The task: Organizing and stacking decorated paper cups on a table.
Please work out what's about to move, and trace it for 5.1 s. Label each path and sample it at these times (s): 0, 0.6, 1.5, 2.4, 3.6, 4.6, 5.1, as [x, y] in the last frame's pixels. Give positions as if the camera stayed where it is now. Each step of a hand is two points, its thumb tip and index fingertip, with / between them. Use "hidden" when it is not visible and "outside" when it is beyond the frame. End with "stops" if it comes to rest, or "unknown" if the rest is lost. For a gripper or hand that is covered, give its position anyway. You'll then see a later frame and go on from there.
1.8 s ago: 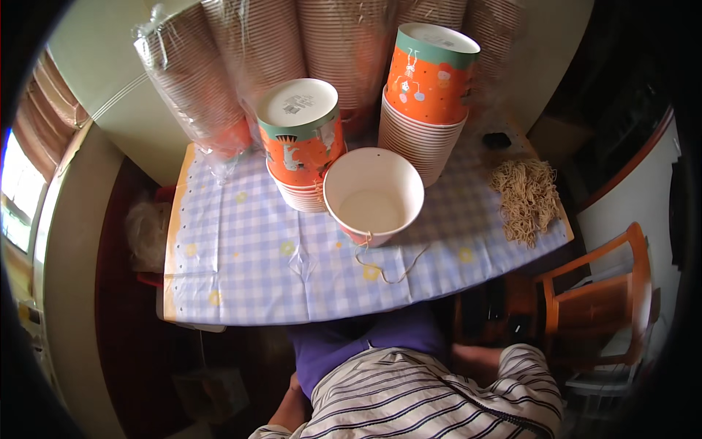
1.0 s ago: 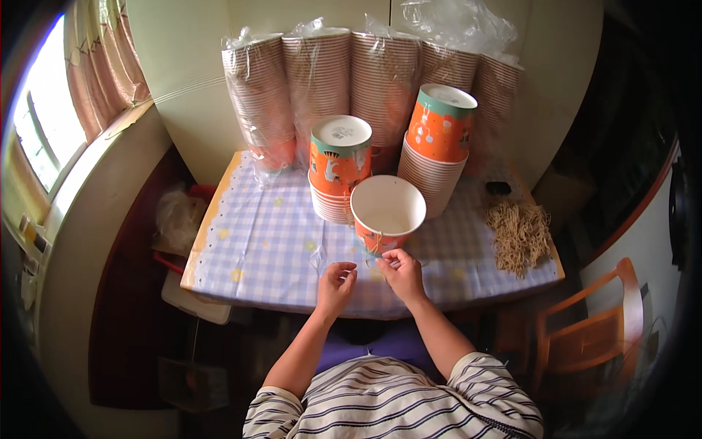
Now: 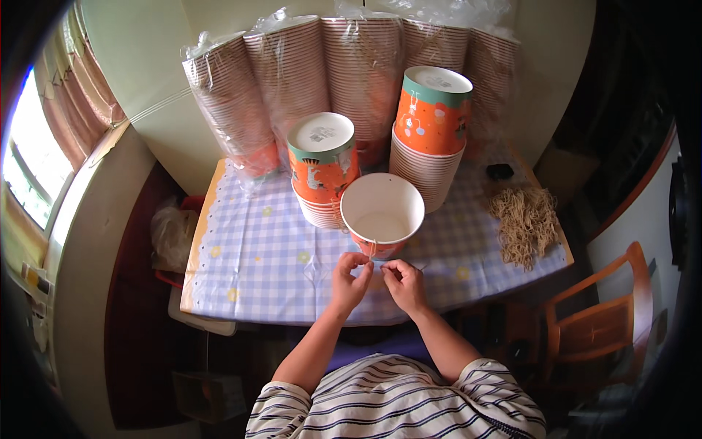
piece of twine: [375, 261] [366, 259] [373, 285] [375, 268] [365, 258] [369, 257] [371, 256]
left hand: [371, 263]/[366, 261] [362, 270]/[361, 269] [366, 280]/[366, 282] [369, 279]/[360, 258] [359, 262]/[363, 263] [363, 255]/[364, 257] [361, 257]/[363, 258]
right hand: [382, 270]/[384, 269] [372, 265]/[370, 259] [377, 291]/[379, 283] [387, 274]/[388, 271] [367, 257]/[364, 256] [377, 265]/[363, 251] [376, 270]/[363, 255]

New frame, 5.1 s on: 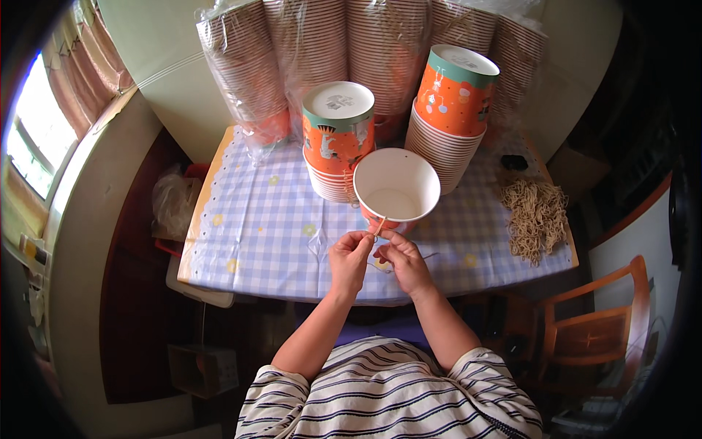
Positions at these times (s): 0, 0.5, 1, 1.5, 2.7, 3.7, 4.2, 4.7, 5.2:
right hand: [384, 248]/[372, 232] [385, 222]/[382, 215] [378, 233]/[374, 232] [379, 227]/[381, 226] [382, 231]/[379, 227] [381, 237]/[376, 227] [382, 237]/[373, 226] stops

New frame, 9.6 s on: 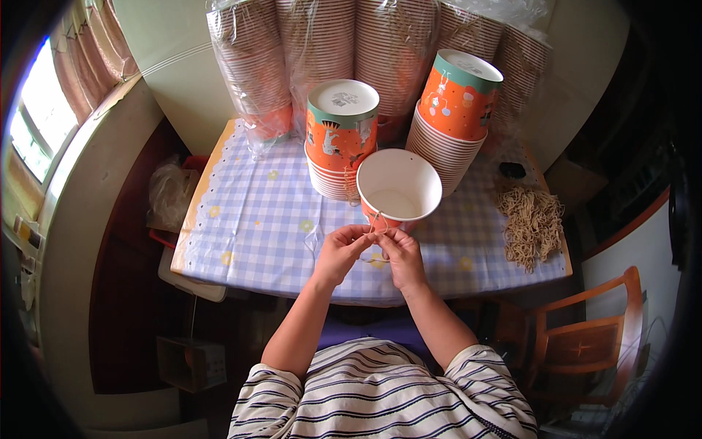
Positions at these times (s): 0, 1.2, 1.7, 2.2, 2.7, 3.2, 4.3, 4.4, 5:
piece of twine: [376, 232] [374, 232] [374, 234] [373, 235] [375, 232] [374, 233] [373, 235] [373, 235] [364, 246]
left hand: [369, 231]/[373, 235] [365, 234]/[367, 238] [365, 238]/[366, 241] [365, 238]/[367, 240] [371, 241]/[371, 232] [371, 238]/[367, 238] [364, 238]/[366, 242] [364, 238]/[366, 242] [360, 252]/[362, 255]

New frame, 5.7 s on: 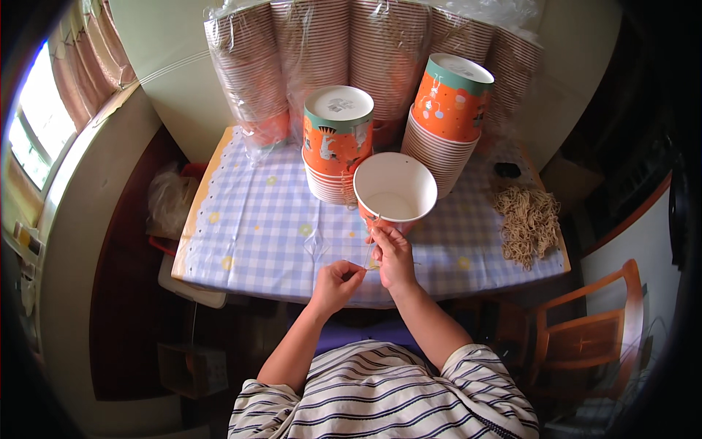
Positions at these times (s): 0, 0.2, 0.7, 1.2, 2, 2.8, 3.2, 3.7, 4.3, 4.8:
orange paper bucket cup: [395, 193] [395, 193] [395, 192] [397, 191] [396, 190] [398, 192] [397, 192] [399, 193] [405, 205] [405, 205]
piece of twine: [371, 261] [371, 262] [375, 260] [364, 270] [365, 270] [366, 269] [366, 268] [374, 267] [434, 232] [404, 275]
left hand: [363, 273]/[361, 273] [364, 278]/[363, 276] [367, 281]/[366, 277] [377, 222]/[389, 209] [380, 225]/[393, 209] [382, 221]/[395, 209] [381, 220]/[394, 208] [384, 227]/[392, 209] [372, 294]/[377, 302] [338, 290]/[342, 302]
right hand: [374, 228]/[370, 228] [381, 222]/[376, 222] [382, 229]/[379, 228] [387, 227]/[384, 229] [382, 226]/[377, 235] [383, 232]/[377, 239] [383, 232]/[378, 238] [403, 236]/[400, 238] [450, 226]/[444, 232] [443, 237]/[443, 234]

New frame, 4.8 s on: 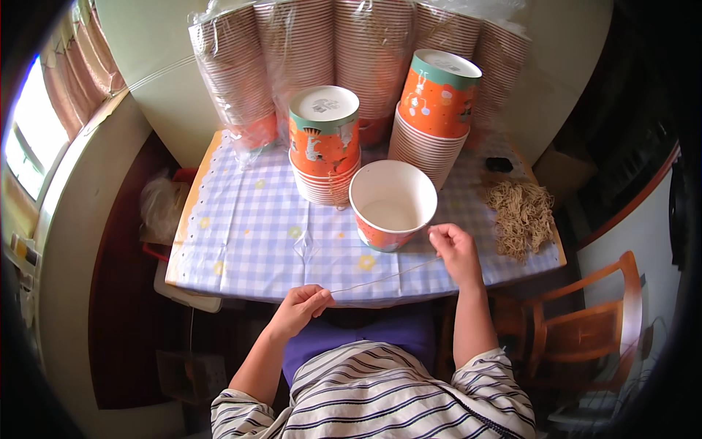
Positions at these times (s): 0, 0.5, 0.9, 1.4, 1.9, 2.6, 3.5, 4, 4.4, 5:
orange paper bucket cup: [393, 204] [393, 204] [393, 204] [393, 204] [393, 204] [387, 205] [397, 229] stops
piece of twine: [393, 274] [358, 282] [359, 282] [358, 295] [355, 292] [420, 240] [434, 226] [436, 229] [353, 232] [355, 266]
left hand: [328, 291]/[332, 304] [356, 278]/[363, 293] [344, 285]/[359, 296] [355, 302]/[360, 306] [349, 297]/[349, 297] [355, 175]/[352, 166] [349, 245]/[348, 232] [348, 241]/[346, 231] [348, 237]/[347, 228] [343, 279]/[343, 278]
right hand: [431, 235]/[431, 232] [359, 294]/[354, 275] [373, 278]/[373, 275] [362, 310]/[347, 279] [360, 296]/[361, 290] [417, 209]/[419, 211] [369, 230]/[369, 228] [366, 229]/[366, 228] [361, 229]/[359, 228] [378, 283]/[376, 259]

